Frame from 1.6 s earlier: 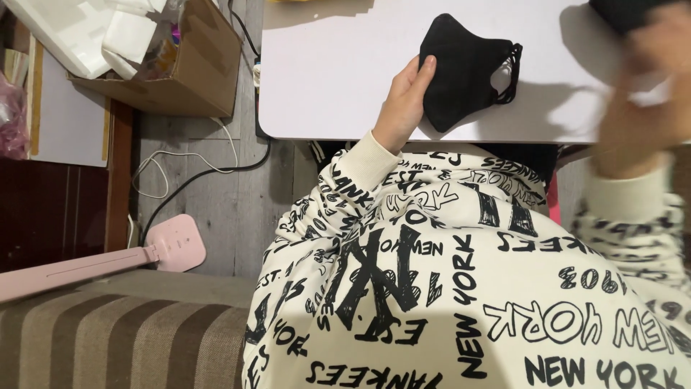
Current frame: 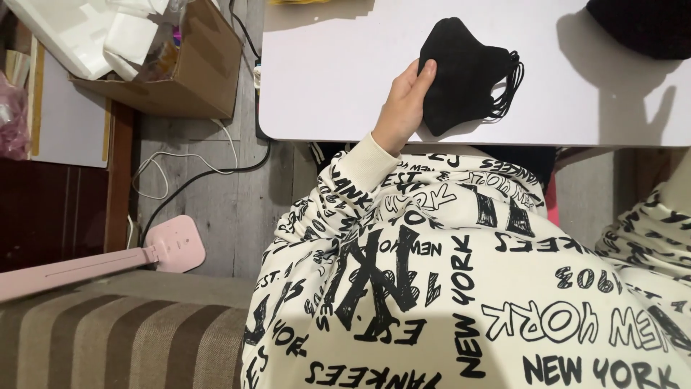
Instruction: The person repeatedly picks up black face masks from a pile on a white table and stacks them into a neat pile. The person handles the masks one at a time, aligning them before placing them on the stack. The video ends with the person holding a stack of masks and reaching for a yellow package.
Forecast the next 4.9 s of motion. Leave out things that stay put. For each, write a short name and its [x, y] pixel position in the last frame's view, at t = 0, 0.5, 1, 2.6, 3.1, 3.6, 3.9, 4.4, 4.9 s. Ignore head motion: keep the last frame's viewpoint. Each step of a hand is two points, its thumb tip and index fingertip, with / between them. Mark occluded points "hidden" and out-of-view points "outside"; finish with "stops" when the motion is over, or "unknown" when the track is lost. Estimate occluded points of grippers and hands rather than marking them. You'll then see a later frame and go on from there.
black face mask: hidden hidden hidden hidden hidden [655, 9] [452, 67] [460, 64] hidden
left hand: [433, 62]/[451, 61] [433, 61]/[450, 65] [431, 61]/[449, 60] [445, 70]/[453, 54] [443, 68]/[452, 50] [441, 61]/[455, 50] [422, 61]/[434, 48] [418, 56]/[422, 49] [439, 67]/[448, 51]

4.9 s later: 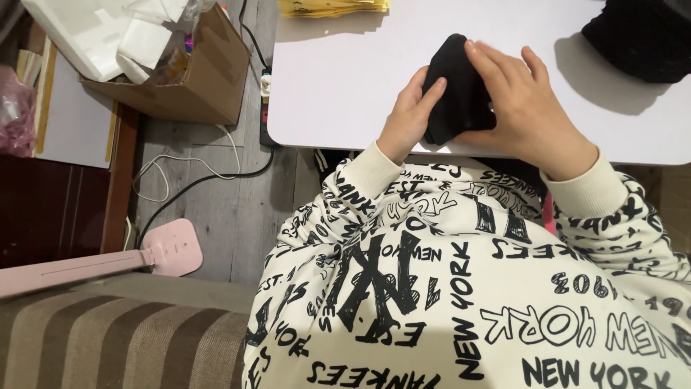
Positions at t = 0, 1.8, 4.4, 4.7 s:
left hand: [443, 80]/[451, 66] [433, 73]/[441, 60] [439, 77]/[444, 59] [436, 75]/[435, 59]
right hand: [454, 142]/[471, 50] [642, 49]/[632, 45] unknown

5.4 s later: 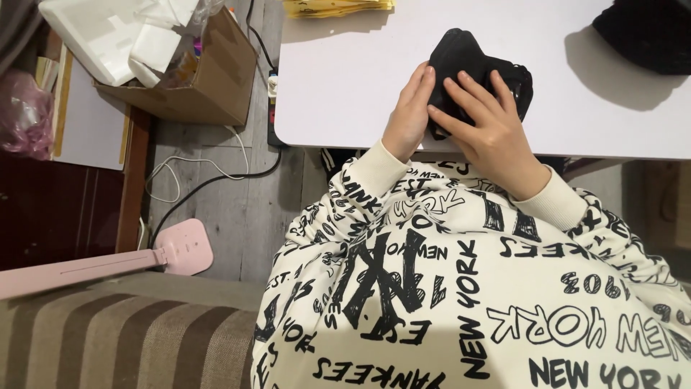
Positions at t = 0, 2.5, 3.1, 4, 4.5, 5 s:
black face mask: hidden [655, 23] [471, 73] hidden hidden hidden
left hand: [430, 70]/[431, 61] [437, 73]/[442, 56] [427, 70]/[432, 63] [445, 77]/[450, 61] stops
right hand: [448, 120]/[431, 109] [684, 71]/[646, 47] [436, 131]/[429, 104] [606, 35]/outside unknown

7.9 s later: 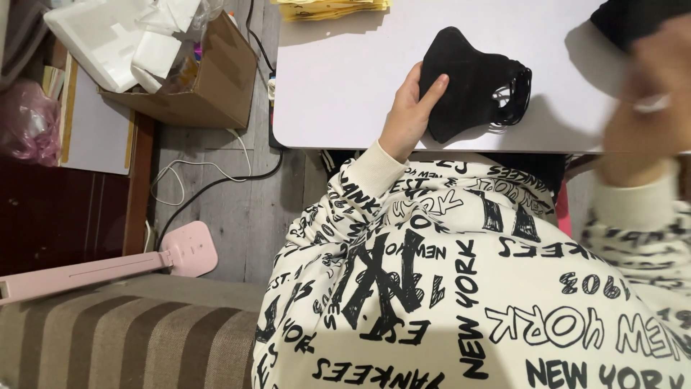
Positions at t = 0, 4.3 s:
right hand: [637, 55]/[638, 66] [604, 70]/[574, 54]

